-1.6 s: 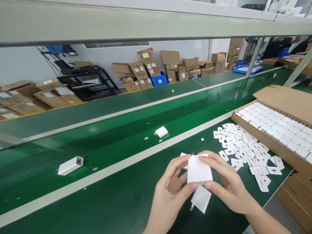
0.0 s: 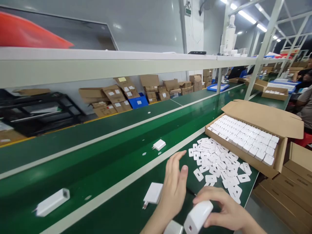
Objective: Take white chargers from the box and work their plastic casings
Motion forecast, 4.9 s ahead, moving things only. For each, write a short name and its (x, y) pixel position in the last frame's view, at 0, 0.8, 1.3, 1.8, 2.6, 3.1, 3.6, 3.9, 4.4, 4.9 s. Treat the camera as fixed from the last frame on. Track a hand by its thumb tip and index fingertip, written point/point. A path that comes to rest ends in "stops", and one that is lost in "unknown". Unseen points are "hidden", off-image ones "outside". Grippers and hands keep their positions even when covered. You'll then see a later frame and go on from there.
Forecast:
white charger: (198, 216) (233, 141) hidden hidden hidden hidden hidden hidden hidden hidden
white charger: (159, 145) (167, 138) (129, 192) (136, 231) outside outside outside outside (142, 233) (172, 207)
white charger end cover: hidden hidden hidden hidden outside outside outside outside outside (179, 218)
left hand: (183, 166)/(186, 154) (171, 139)/(167, 138) (136, 191)/(134, 180) (147, 231)/(138, 207) outside outside outside outside outside/(146, 211) (180, 218)/(169, 195)
right hand: (205, 231)/(193, 202) (234, 143)/(230, 141) (231, 146)/(229, 141) (232, 156)/(232, 158) outside outside outside (144, 227)/(136, 229) outside/(145, 210) (187, 208)/(174, 209)

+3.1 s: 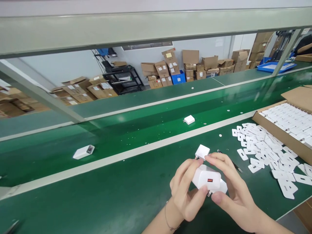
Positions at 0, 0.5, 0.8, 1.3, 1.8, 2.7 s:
white charger: (204, 177) (204, 176) (205, 173) (225, 168) (253, 162) (252, 161)
white charger end cover: (210, 180) (208, 179) (206, 175) (226, 181) (254, 172) hidden
left hand: (200, 183)/(209, 184) (207, 177)/(205, 183) (210, 174)/(204, 181) (227, 181)/(219, 156) (255, 173)/(238, 153) (254, 157)/(246, 153)
right hand: (207, 193)/(202, 162) (217, 199)/(196, 171) (222, 166)/(210, 165) (229, 182)/(224, 154) (266, 169)/(250, 164) (252, 165)/(249, 151)

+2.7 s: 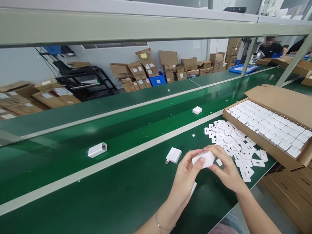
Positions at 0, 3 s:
white charger: (203, 160) (266, 135)
right hand: (207, 163)/(203, 150) (264, 138)/(256, 133)

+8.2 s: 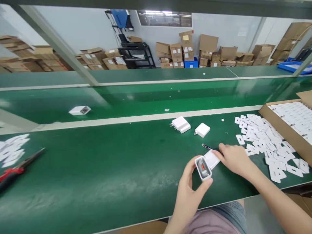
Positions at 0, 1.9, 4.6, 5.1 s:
white charger: (203, 168) (216, 189) (216, 181) (218, 180)
black tweezers: (212, 150) (233, 208) (242, 158) (242, 158)
white charger end cover: hidden hidden (262, 135) (257, 163)
left hand: (208, 179)/(199, 160) (218, 195)/(216, 169) (220, 185)/(212, 167) (216, 185)/(214, 166)
right hand: (216, 149)/(222, 153) (233, 212)/(222, 213) (260, 134)/(257, 136) (263, 164)/(253, 160)

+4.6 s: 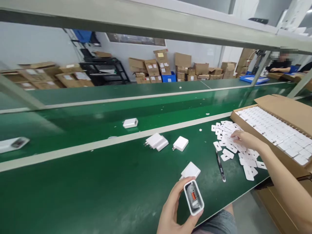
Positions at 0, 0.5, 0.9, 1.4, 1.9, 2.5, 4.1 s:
white charger: (194, 197) (194, 196) (186, 202) (191, 205) (198, 192) (200, 191) (290, 149)
white charger end cover: (234, 138) (223, 169) (191, 203) (193, 209) (200, 209) (202, 207) hidden
left hand: (196, 201)/(190, 183) (193, 202)/(190, 181) (191, 209)/(177, 190) (188, 211)/(196, 216) (189, 202)/(185, 180) (192, 210)/(190, 186) (196, 116)/(191, 115)
right hand: (232, 138)/(230, 139) (229, 168)/(219, 167) (204, 214)/(186, 207) (200, 212)/(190, 184) (203, 214)/(194, 184) (208, 205)/(196, 185) (289, 149)/(287, 144)

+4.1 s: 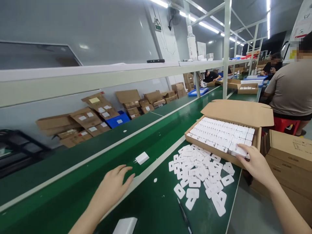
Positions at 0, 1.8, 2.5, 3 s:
white charger: (142, 158) hidden outside outside
white charger end cover: hidden hidden (181, 185) (160, 223)
right hand: (237, 152)/(236, 146) (219, 167)/(219, 166) (181, 186)/(180, 182) (159, 221)/(159, 225)

